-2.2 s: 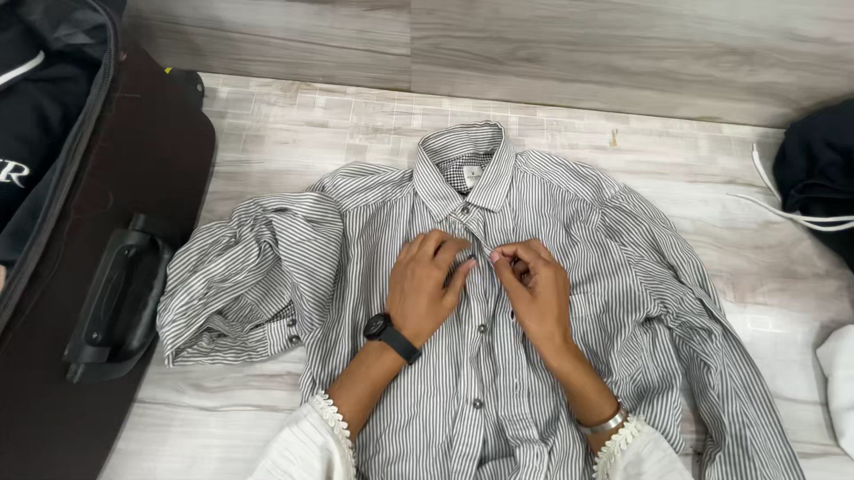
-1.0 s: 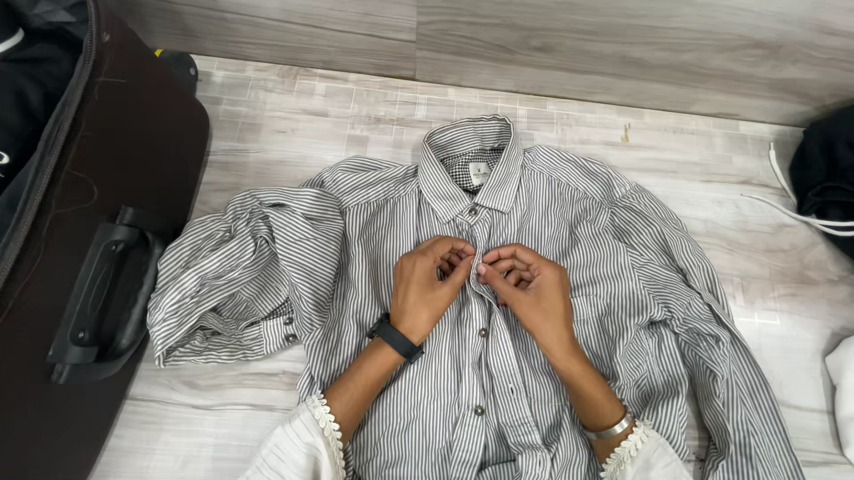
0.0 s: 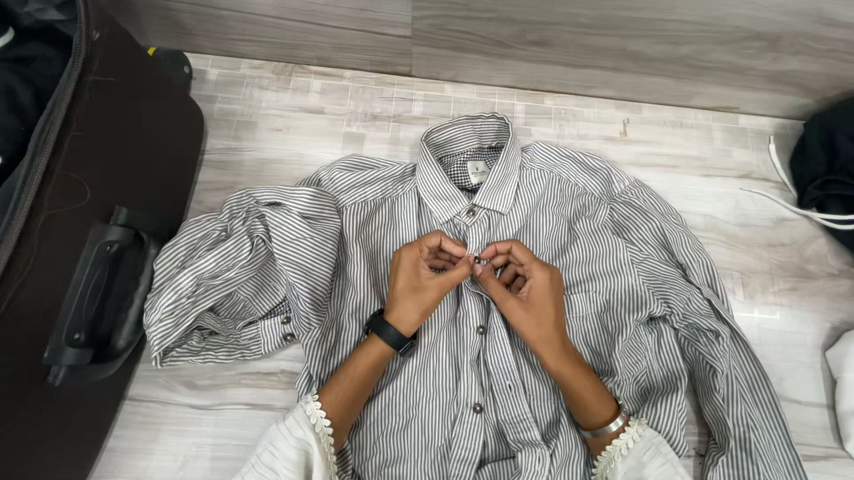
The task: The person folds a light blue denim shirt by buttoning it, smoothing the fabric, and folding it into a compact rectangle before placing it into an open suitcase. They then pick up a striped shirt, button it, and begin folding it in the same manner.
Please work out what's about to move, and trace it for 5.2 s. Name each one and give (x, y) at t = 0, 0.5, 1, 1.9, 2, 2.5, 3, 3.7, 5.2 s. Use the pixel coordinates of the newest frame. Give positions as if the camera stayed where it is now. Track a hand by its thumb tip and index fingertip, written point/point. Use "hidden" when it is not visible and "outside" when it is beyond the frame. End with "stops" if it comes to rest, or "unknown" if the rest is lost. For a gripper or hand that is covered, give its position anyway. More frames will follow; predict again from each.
grey and white striped shirt: (484, 331) (481, 333) (478, 350) (472, 323) (472, 322) (464, 316) (472, 320) stops
left hand: (471, 261)/(467, 256) (472, 258)/(467, 246) (458, 220)/(449, 210) (439, 158)/(434, 150) (441, 160)/(437, 148) (425, 158)/(434, 135) (447, 198)/(441, 179) (469, 283)/(463, 279) (472, 289)/(463, 286)
right hand: (477, 272)/(483, 255) (491, 262)/(483, 254) (455, 334)/(475, 286) (490, 317)/(482, 297) (482, 318)/(482, 304) (464, 343)/(468, 328) (477, 301)/(489, 301) (489, 291)/(486, 276) (483, 296)/(482, 282)

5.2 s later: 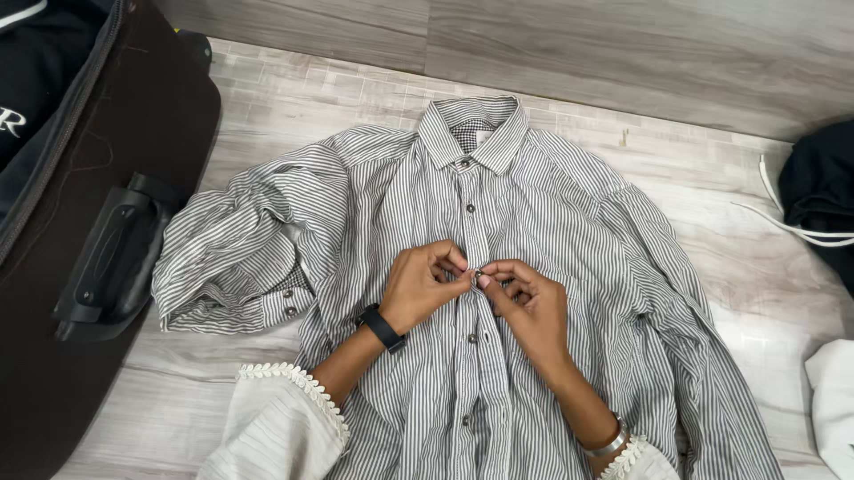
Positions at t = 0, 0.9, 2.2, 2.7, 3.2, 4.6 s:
grey and white striped shirt: (475, 304) (472, 326) (473, 337) stops
left hand: (472, 275)/(464, 271) (464, 269)/(470, 227) (465, 347)/(462, 341) (464, 343)/(467, 332) (466, 346)/(460, 345) (466, 349)/(453, 334)
right hand: (483, 282)/(483, 269) (491, 315)/(497, 266) (481, 356)/(478, 344) (478, 356)/(480, 345) (475, 361)/(480, 351) (477, 358)/(478, 341)

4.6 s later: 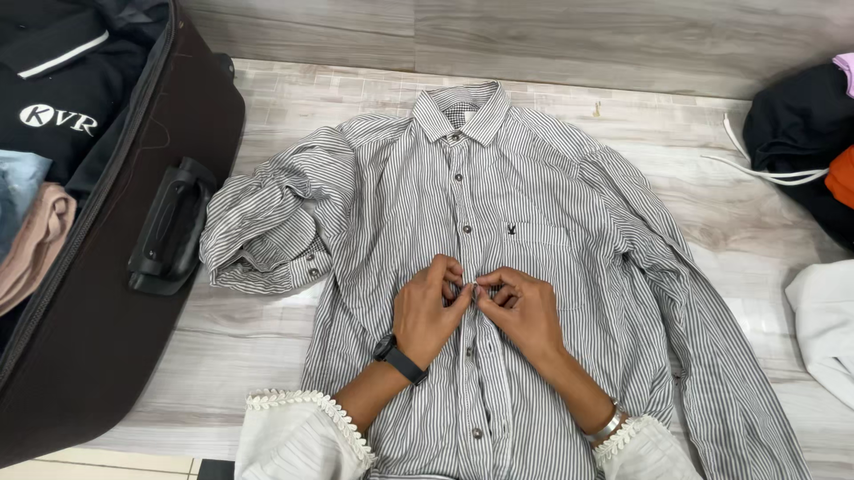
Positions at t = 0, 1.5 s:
left hand: (469, 287)/(456, 274) (453, 282)/(438, 254)
right hand: (479, 295)/(479, 280) (498, 291)/(492, 282)

